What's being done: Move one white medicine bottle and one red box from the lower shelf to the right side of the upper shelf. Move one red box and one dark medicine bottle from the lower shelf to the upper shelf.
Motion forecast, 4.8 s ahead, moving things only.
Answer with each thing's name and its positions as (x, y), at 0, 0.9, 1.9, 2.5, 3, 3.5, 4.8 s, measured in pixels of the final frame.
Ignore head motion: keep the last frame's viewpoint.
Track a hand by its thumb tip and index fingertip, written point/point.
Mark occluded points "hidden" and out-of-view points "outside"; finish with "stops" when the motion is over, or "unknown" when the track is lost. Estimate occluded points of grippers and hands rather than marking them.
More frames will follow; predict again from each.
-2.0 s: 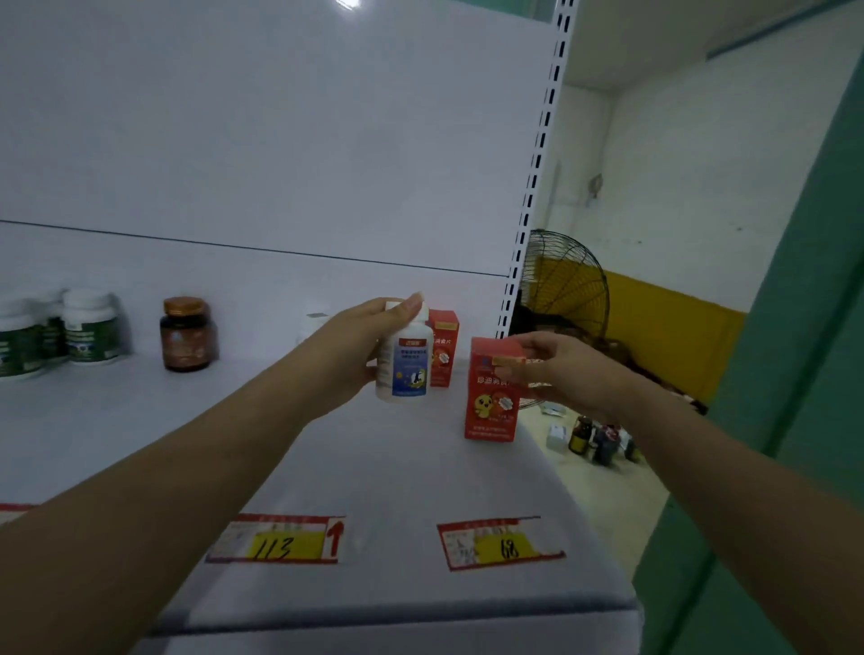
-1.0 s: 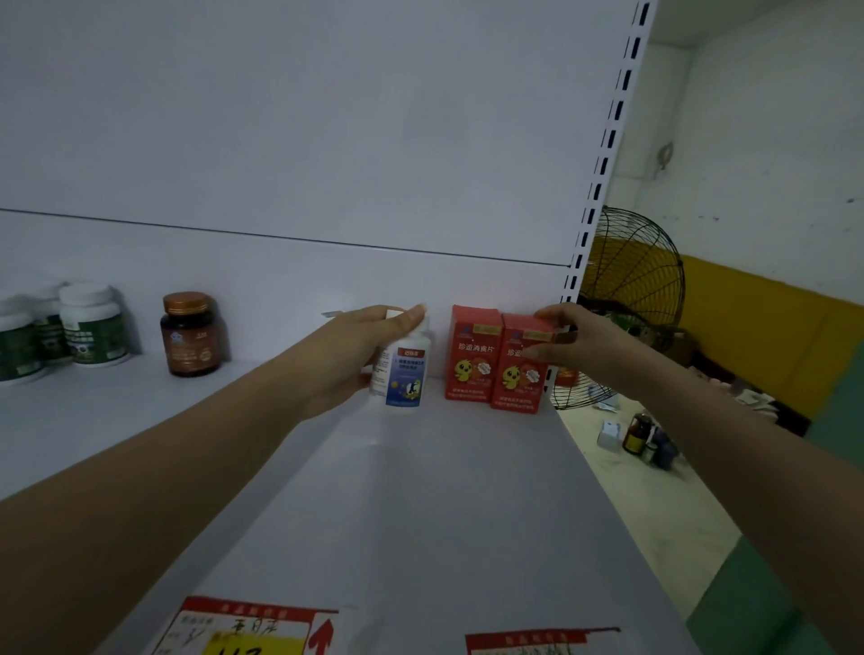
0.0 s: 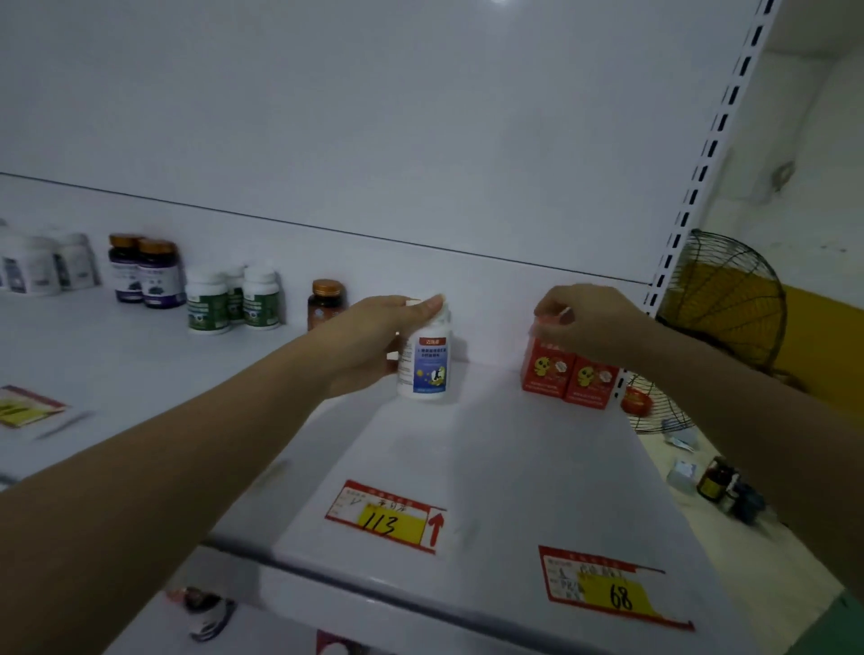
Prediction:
white bottle with blue label: (427, 354) outside outside outside outside stops
left hand: (442, 299)/(450, 319) outside outside outside outside outside (105, 586)/(134, 540)
right hand: (530, 324)/(535, 309) outside (7, 282)/(46, 290) outside/(49, 281) outside/(34, 283) outside (162, 627)/(211, 579)

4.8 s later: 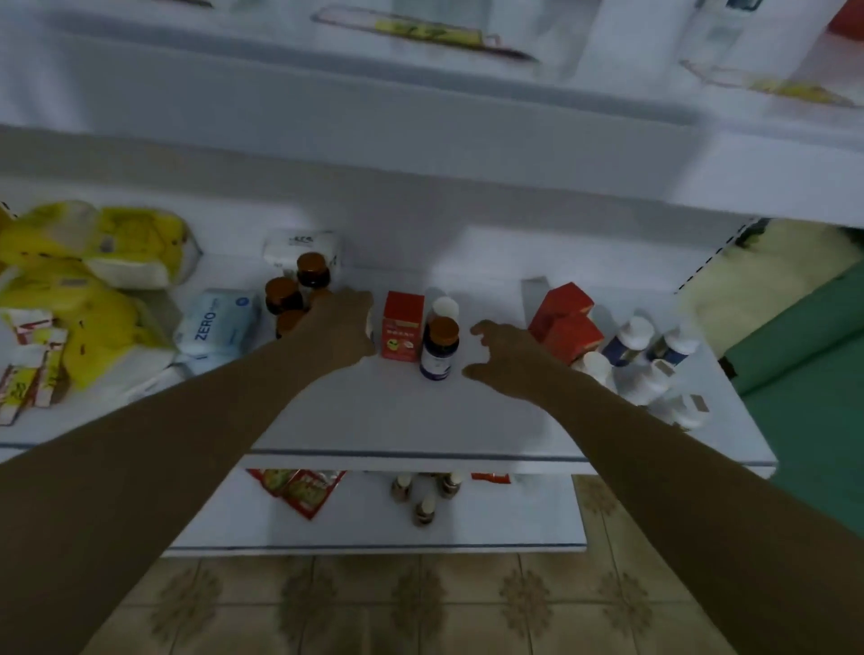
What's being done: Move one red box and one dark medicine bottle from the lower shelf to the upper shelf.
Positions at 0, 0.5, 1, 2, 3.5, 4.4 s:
red medicine box: (401, 325) (399, 339) (397, 355) hidden outside outside
dark purple bottle with orange cap: (439, 348) (439, 348) (450, 373) hidden outside outside
right hand: (463, 365)/(472, 323) (434, 342)/(446, 324) (438, 348)/(456, 346) unknown

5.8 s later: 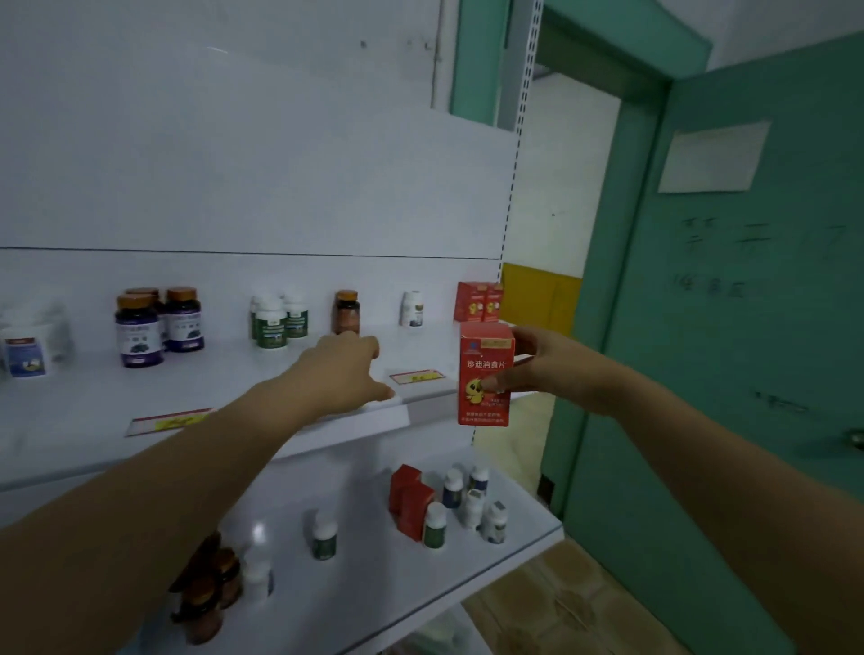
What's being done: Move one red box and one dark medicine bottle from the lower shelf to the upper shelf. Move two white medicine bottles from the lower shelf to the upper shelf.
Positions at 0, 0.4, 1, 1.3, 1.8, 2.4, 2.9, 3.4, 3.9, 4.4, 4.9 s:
red medicine box: (485, 374) (595, 343) (525, 314) (497, 314) (484, 309) stops
white bottle with teal pattern: (473, 508) (473, 508) (473, 508) (473, 508) (473, 508) (473, 508) (473, 508) (473, 508) (473, 508) (472, 504) (489, 515)
white bottle with teal pattern: (495, 521) (495, 521) (495, 521) (495, 521) (495, 521) (495, 521) (495, 521) (495, 521) (495, 521) (496, 518) (526, 497)
left hand: (398, 388)/(377, 348) (494, 369)/(464, 347) (468, 325)/(446, 310) (454, 326)/(433, 312) (457, 323)/(436, 309) (458, 328)/(433, 314) (486, 353)/(455, 339) (554, 452)/(529, 429) (504, 524)/(481, 509) (481, 509)/(465, 492) (499, 512)/(487, 491)
right hand: (484, 387)/(479, 347) (596, 351)/(584, 323) (526, 316)/(522, 296) (499, 320)/(494, 302) (488, 315)/(477, 302) (489, 316)/(484, 305) (525, 329)/(535, 330) (587, 417)/(576, 399) (541, 517)/(532, 492) (494, 527)/(489, 510) (516, 494)/(512, 479)

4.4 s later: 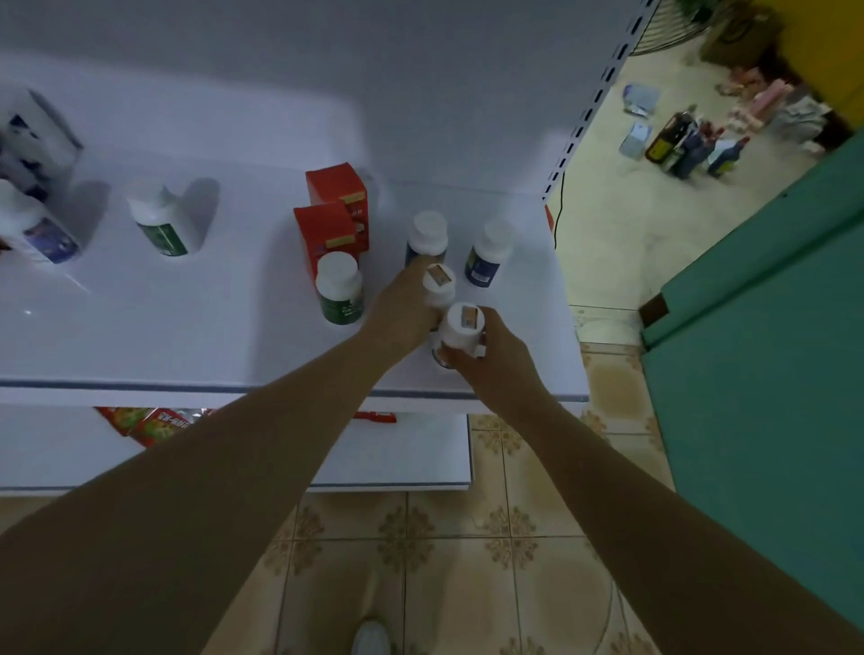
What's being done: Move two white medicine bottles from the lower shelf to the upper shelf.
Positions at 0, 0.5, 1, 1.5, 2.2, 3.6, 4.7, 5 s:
white bottle with teal pattern: (436, 289) (375, 337) hidden hidden hidden outside outside outside
white bottle with teal pattern: (459, 334) (476, 350) hidden hidden hidden outside outside outside
left hand: (439, 306)/(435, 262) (398, 342)/(398, 285) unknown
right hand: (440, 347)/(459, 314) (441, 332)/(479, 289) unknown

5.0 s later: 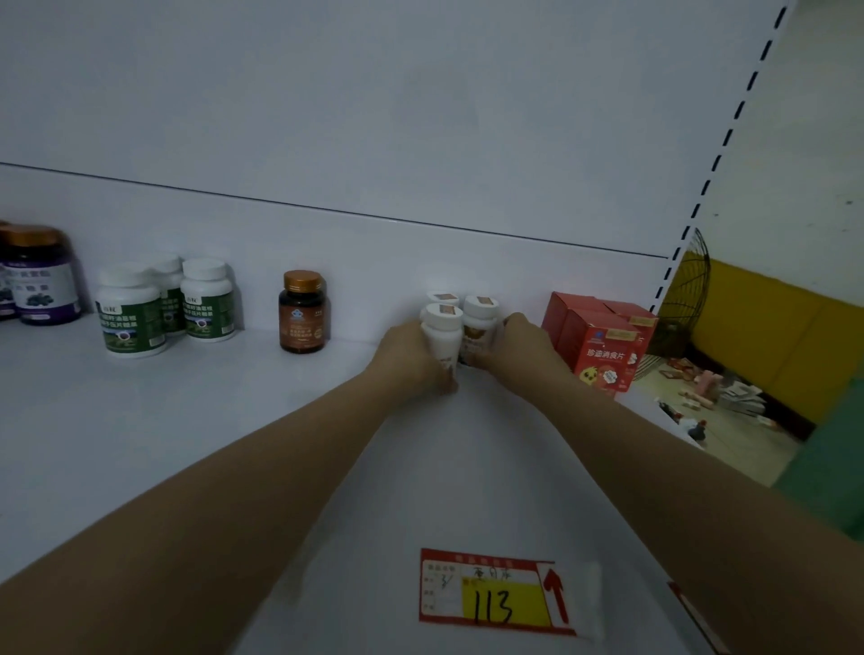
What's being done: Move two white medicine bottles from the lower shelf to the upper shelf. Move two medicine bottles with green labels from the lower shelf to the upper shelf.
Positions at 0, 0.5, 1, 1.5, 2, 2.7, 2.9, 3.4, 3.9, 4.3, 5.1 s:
white bottle with green label: (203, 650) (203, 650) (203, 650) (203, 650) (203, 650) (210, 646) outside outside outside hidden outside
left hand: (460, 388)/(440, 349) (402, 417)/(376, 382) outside/(175, 523) outside outside outside/(217, 601) outside outside outside unknown
right hand: (464, 354)/(497, 330) (497, 417)/(511, 381) (400, 647)/(461, 541) outside outside outside outside outside unknown

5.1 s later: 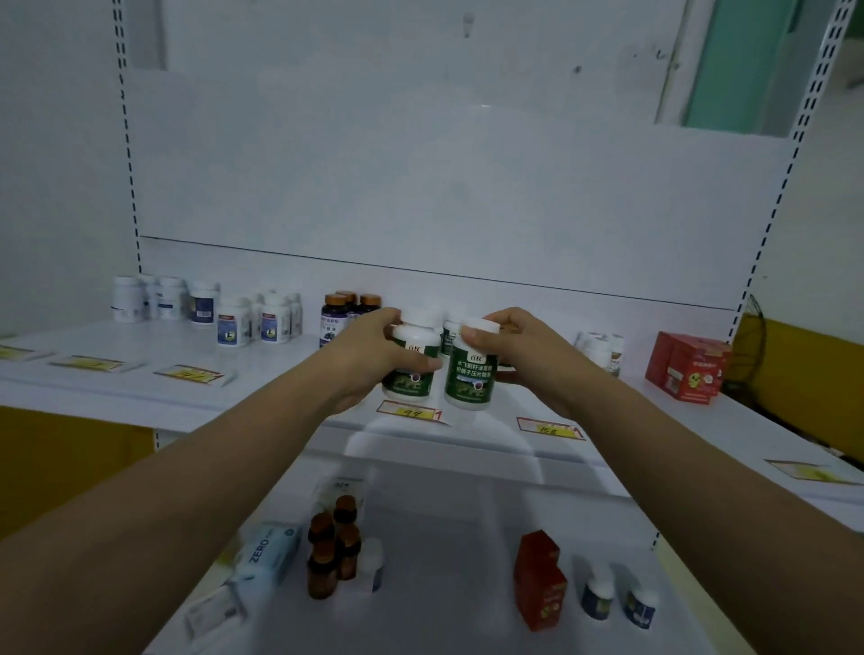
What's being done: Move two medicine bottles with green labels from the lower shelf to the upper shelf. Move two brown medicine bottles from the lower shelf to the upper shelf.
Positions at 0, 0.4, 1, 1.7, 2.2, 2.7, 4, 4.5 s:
white bottle with green label: (412, 355) (420, 342) (425, 345) (428, 344) (428, 345) (430, 346) (421, 349) (421, 349)
white bottle with green label: (473, 362) (467, 352) (455, 347) (453, 339) (453, 339) (453, 339) (450, 347) (450, 347)
left hand: (438, 367)/(429, 329) (437, 352)/(428, 327) (442, 361)/(420, 340) (440, 357)/(431, 341) (438, 358)/(428, 342) (438, 364)/(417, 337) (396, 527)/(385, 507) outside/(260, 637)
right hand: (463, 331)/(473, 326) (458, 332)/(469, 327) (444, 336)/(461, 330) (443, 327)/(465, 320) (444, 325)/(463, 319) (443, 323)/(463, 324) (471, 498)/(457, 492) (372, 648)/(369, 623)

